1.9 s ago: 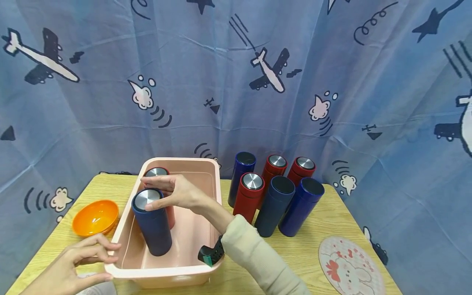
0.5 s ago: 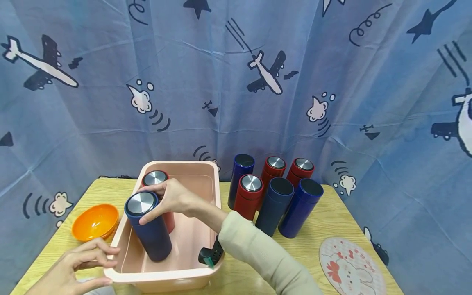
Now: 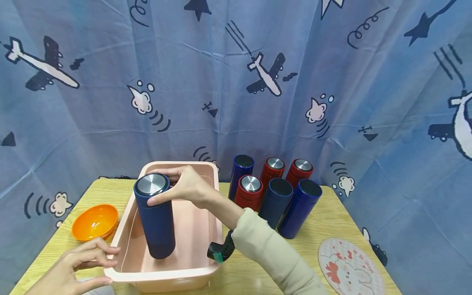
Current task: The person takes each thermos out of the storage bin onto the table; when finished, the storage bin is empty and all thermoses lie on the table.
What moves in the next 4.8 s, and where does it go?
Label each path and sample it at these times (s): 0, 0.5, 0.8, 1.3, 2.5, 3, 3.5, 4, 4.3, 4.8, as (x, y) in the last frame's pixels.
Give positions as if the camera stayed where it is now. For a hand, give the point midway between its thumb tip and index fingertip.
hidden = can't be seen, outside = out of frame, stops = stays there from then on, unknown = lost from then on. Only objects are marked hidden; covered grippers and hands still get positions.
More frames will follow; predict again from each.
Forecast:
navy thermos with silver lid: (157, 217) (170, 213) (180, 206) (192, 199) (230, 191) (249, 193) (262, 198) (269, 211) (266, 219) (263, 231)
right hand: (157, 189) (176, 182) (187, 175) (201, 164) (244, 150) (264, 155) (279, 162) (282, 182) (282, 195) (278, 208)

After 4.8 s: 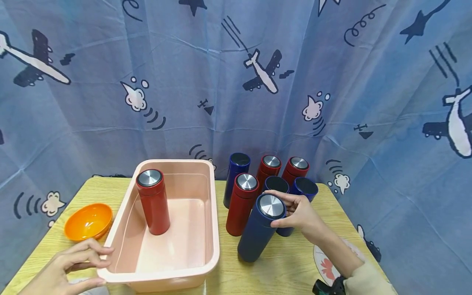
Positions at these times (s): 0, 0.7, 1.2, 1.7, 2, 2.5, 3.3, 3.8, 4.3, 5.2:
navy thermos with silver lid: (260, 229) (255, 235) (248, 233) (244, 233) (243, 233) stops
right hand: (274, 206) (268, 212) (263, 210) (259, 211) (257, 212) (257, 212) (280, 208) (286, 198) (249, 168) (179, 143)

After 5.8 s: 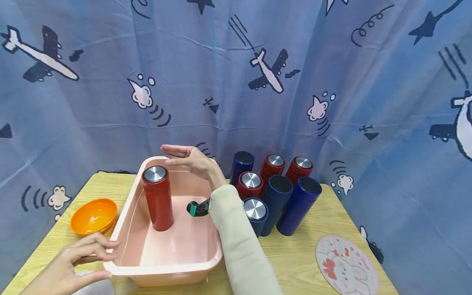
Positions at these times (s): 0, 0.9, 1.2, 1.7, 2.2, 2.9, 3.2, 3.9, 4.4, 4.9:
red thermos with silver lid: (159, 199) (158, 199) (158, 199) (160, 197) (161, 190) (168, 191) (180, 195) (198, 196) (219, 198) (243, 207)
right hand: (175, 156) (165, 175) (166, 176) (167, 174) (164, 163) (174, 162) (187, 163) (206, 160) (232, 157) (259, 170)

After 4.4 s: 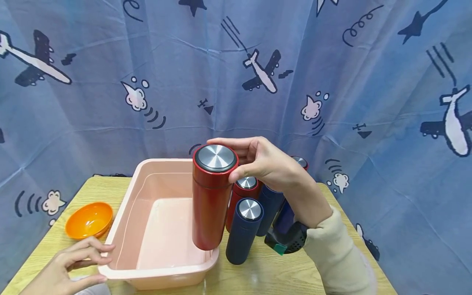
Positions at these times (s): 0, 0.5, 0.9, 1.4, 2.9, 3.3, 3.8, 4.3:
red thermos with silver lid: (212, 198) (236, 207) (256, 216) (269, 234) (293, 240) (284, 234) (277, 232) (274, 231)
right hand: (225, 158) (251, 170) (276, 181) (292, 197) (312, 212) (304, 208) (295, 208) (291, 210)

